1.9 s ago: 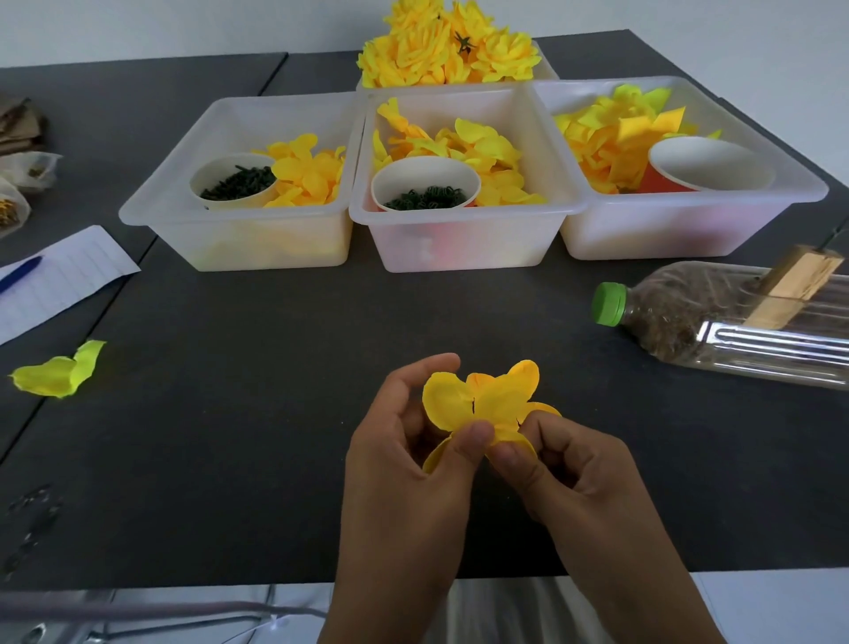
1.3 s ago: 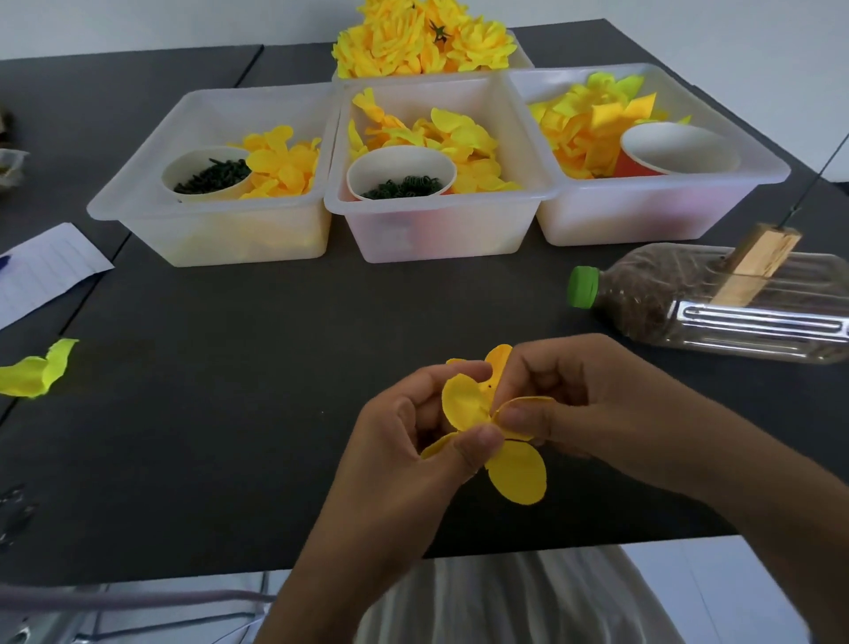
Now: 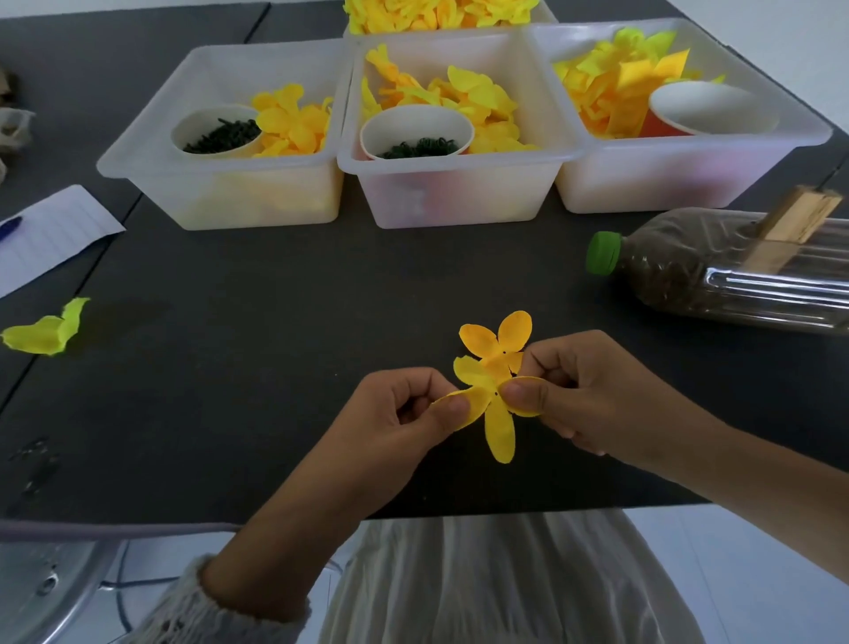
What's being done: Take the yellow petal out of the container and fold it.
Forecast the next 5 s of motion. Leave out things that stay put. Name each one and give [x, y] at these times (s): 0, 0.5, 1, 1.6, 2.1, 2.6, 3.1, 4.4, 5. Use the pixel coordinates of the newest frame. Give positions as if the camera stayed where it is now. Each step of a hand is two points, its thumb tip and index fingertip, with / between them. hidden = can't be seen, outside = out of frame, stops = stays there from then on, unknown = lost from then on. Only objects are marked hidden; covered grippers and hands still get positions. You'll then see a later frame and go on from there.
yellow four-lobed fabric petal: [494, 396] [485, 388] [487, 388] [485, 392] [483, 368] [497, 349] [496, 358] [495, 357] [505, 341]
yellow four-lobed fabric petal: [497, 396] [490, 388] [491, 389] [491, 390] [484, 368] [498, 346] [499, 356] [497, 355] [507, 339]
left hand: [472, 399]/[476, 432] [477, 383]/[469, 429] [467, 387]/[454, 423] [467, 388]/[459, 416] [524, 406]/[522, 374] [496, 398]/[515, 348] [495, 407]/[517, 378] [492, 409]/[512, 372] [497, 402]/[516, 361]
right hand: [498, 387]/[517, 412] [502, 383]/[509, 402] [504, 378]/[521, 395] [479, 405]/[488, 345] [502, 398]/[487, 392] [508, 405]/[486, 403] [503, 417]/[476, 419] [517, 425]/[483, 426] [514, 420]/[488, 407]

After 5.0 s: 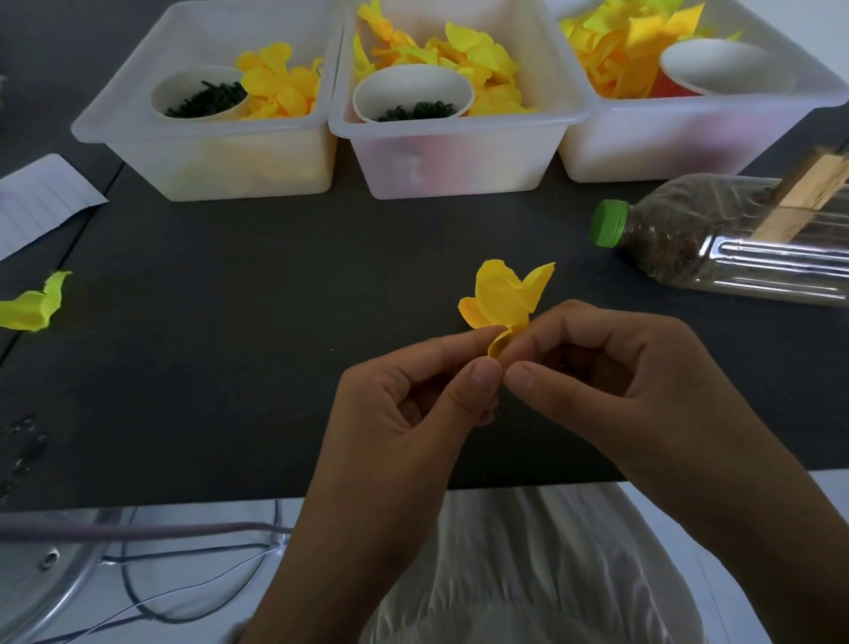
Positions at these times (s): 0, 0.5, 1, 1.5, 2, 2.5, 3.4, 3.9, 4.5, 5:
yellow four-lobed fabric petal: [509, 308] [533, 316] [530, 324] [524, 315] [509, 300] [522, 284] [390, 313] [305, 125] [211, 122] [152, 121]
yellow four-lobed fabric petal: [512, 305] [536, 313] [533, 321] [527, 312] [516, 297] [527, 284] [640, 250] [573, 234] hidden hidden
left hand: [501, 371]/[520, 330] [510, 382]/[527, 333] [521, 392]/[518, 316] [527, 403]/[505, 304] [511, 378]/[480, 298] [493, 360]/[456, 281] [323, 314]/[298, 269] [224, 112]/[162, 56] [154, 78]/[113, 54] [162, 102]/[169, 111]
right hand: [519, 389]/[490, 378] [541, 394]/[507, 393] [522, 386]/[515, 402] [536, 381]/[513, 390] [497, 353]/[498, 358] [501, 351]/[493, 343] [723, 234]/[679, 244] [620, 217]/[598, 220] [252, 8]/[285, 38] [500, 135]/[471, 149]

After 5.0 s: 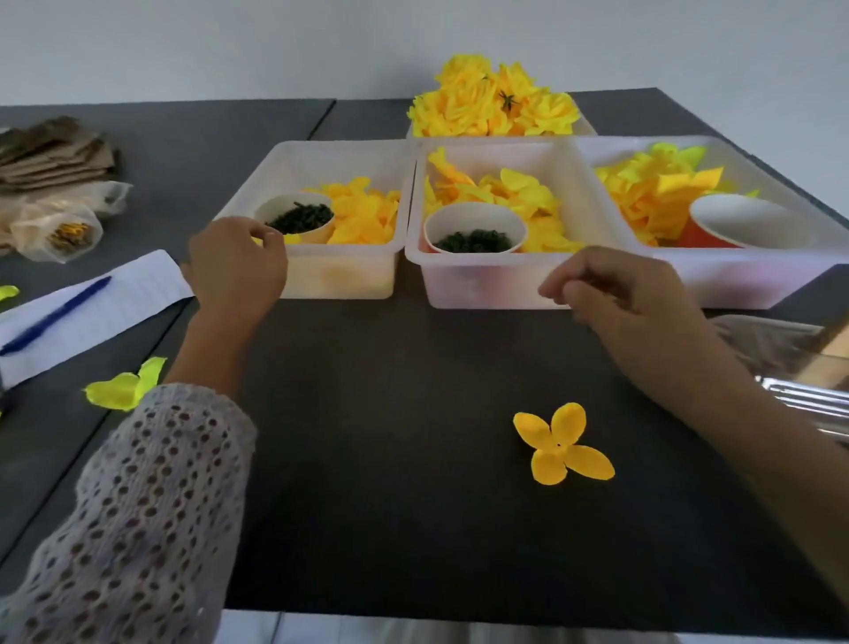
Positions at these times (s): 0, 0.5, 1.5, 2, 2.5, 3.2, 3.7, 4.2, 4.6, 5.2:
orange-yellow four-lobed fabric petal: [560, 446] [563, 451] [523, 396] [525, 397] [534, 425] [536, 414] [534, 417] [537, 418] [534, 418] [528, 423]
left hand: [270, 227]/[270, 231] [496, 363]/[512, 352] [510, 379]/[507, 385] [549, 394]/[534, 382] [553, 404]/[548, 394] [537, 388]/[532, 381] [538, 390]/[531, 384] [543, 393]/[532, 382] [534, 391]/[528, 382] [536, 400]/[533, 403]
right hand: [563, 285]/[538, 295] [550, 457]/[580, 412] [519, 398]/[530, 384] [537, 403]/[522, 405] [544, 413]/[526, 431] [541, 403]/[528, 386] [541, 406]/[525, 381] [542, 406]/[525, 384] [542, 408]/[522, 384] [545, 402]/[530, 422]

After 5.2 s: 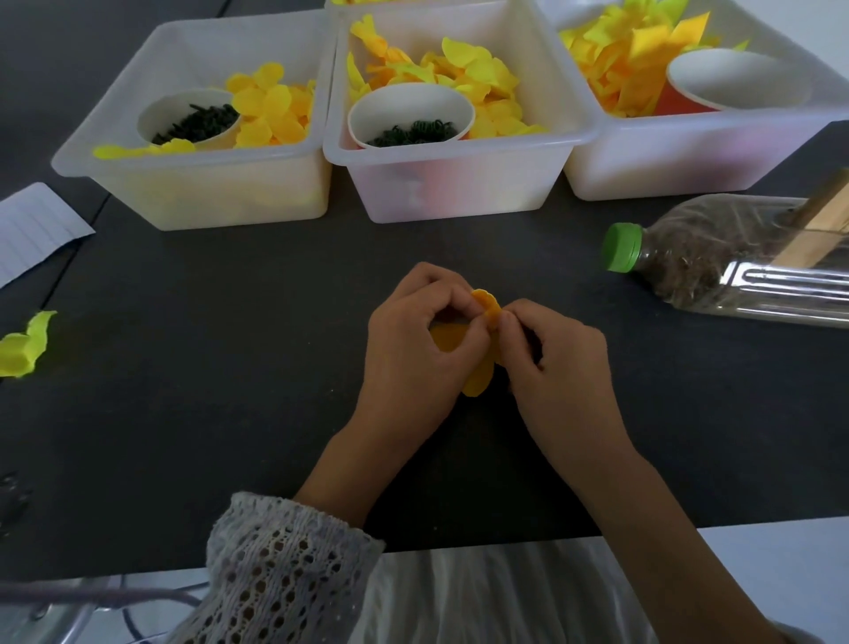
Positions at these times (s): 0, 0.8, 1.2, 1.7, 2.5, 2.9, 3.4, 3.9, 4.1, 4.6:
orange-yellow four-lobed fabric petal: [478, 340] [497, 296] [499, 298] [490, 313] [508, 315] [526, 310] [518, 319] [549, 288] [550, 298] [569, 314]
golden yellow fabric petal layer: hidden hidden hidden hidden hidden hidden hidden [487, 287] [491, 294] [529, 326]
left hand: [488, 314]/[484, 317] [462, 298]/[462, 291] [470, 291]/[474, 305] [486, 299]/[469, 319] [497, 314]/[480, 331] [488, 303]/[475, 325] [507, 309]/[510, 300] [501, 281]/[506, 291] [498, 289]/[505, 299] [533, 317]/[539, 353]
right hand: [497, 315]/[482, 338] [526, 285]/[517, 314] [488, 293]/[486, 338] [487, 308]/[496, 342] [514, 299]/[530, 329] [540, 292]/[521, 324] [511, 288]/[520, 348] [573, 250]/[576, 322] [568, 264]/[569, 333] [563, 295]/[577, 340]

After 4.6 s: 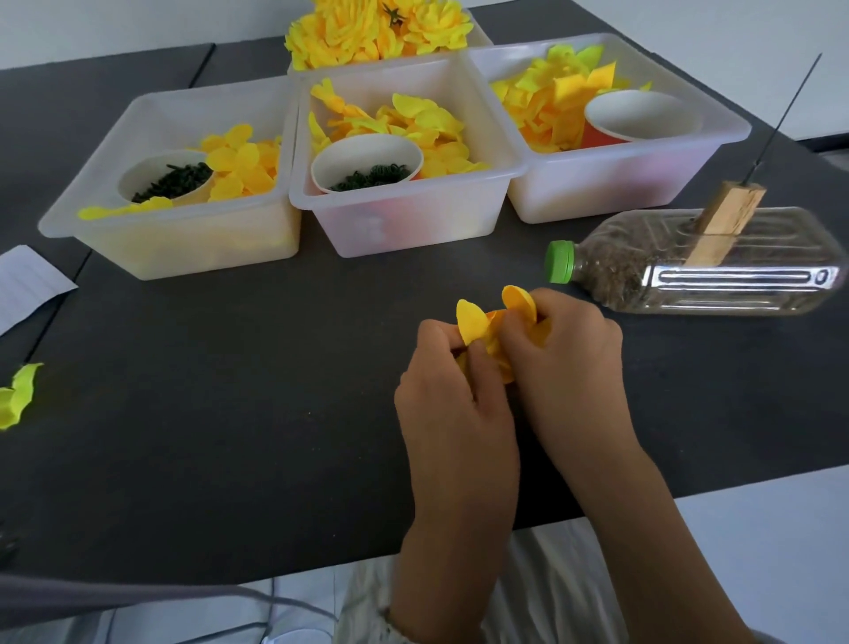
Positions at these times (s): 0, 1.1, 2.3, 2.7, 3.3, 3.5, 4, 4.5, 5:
orange-yellow four-lobed fabric petal: [513, 323] [478, 344] [475, 337] stops
golden yellow fabric petal layer: [475, 335] [430, 346] [442, 346] [441, 355] [458, 398] [460, 400] [462, 354] [475, 350] [474, 351]
left hand: [478, 327]/[486, 357] [437, 347]/[429, 358] [440, 356]/[456, 365] [438, 354]/[449, 375] [463, 359]/[473, 355] [468, 372]/[479, 354] [448, 348]/[461, 328] [453, 346]/[470, 328] [454, 344]/[470, 329]
right hand: [508, 307]/[524, 345] [460, 346]/[459, 380] [469, 354]/[462, 373] [454, 390]/[442, 396] [460, 371]/[448, 388] [466, 370]/[446, 382] [458, 354]/[450, 371] [475, 345]/[455, 360] [473, 341]/[457, 359]

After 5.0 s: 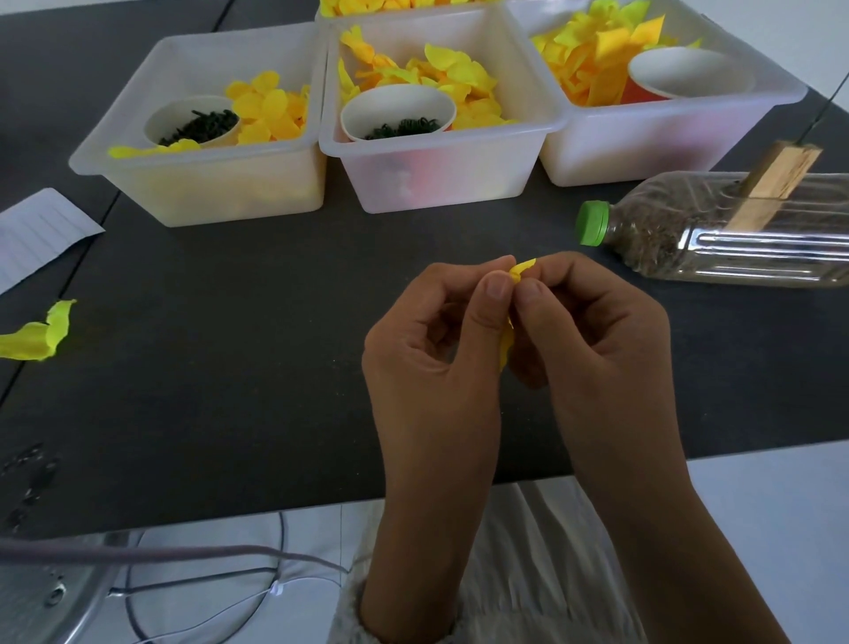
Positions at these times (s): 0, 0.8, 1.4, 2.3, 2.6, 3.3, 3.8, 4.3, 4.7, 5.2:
golden yellow fabric petal layer: [515, 289] [523, 313] [529, 338] [518, 330] [515, 341] [520, 345] [531, 380] [540, 384] [529, 386] [543, 382]
left hand: [495, 281]/[511, 269] [510, 283]/[519, 266] [509, 289]/[521, 275] [506, 293]/[506, 262] [489, 297]/[493, 276] [505, 318]/[510, 283] [516, 332]/[528, 306] [509, 339]/[527, 313] [506, 337]/[524, 314] [515, 342]/[529, 314]
right hand: [514, 281]/[498, 296] [518, 281]/[509, 291] [528, 294]/[520, 312] [523, 297]/[508, 291] [519, 311]/[504, 300] [529, 318]/[525, 305] [523, 343]/[523, 332] [533, 349]/[537, 349] [517, 350]/[517, 336] [535, 345]/[527, 336]

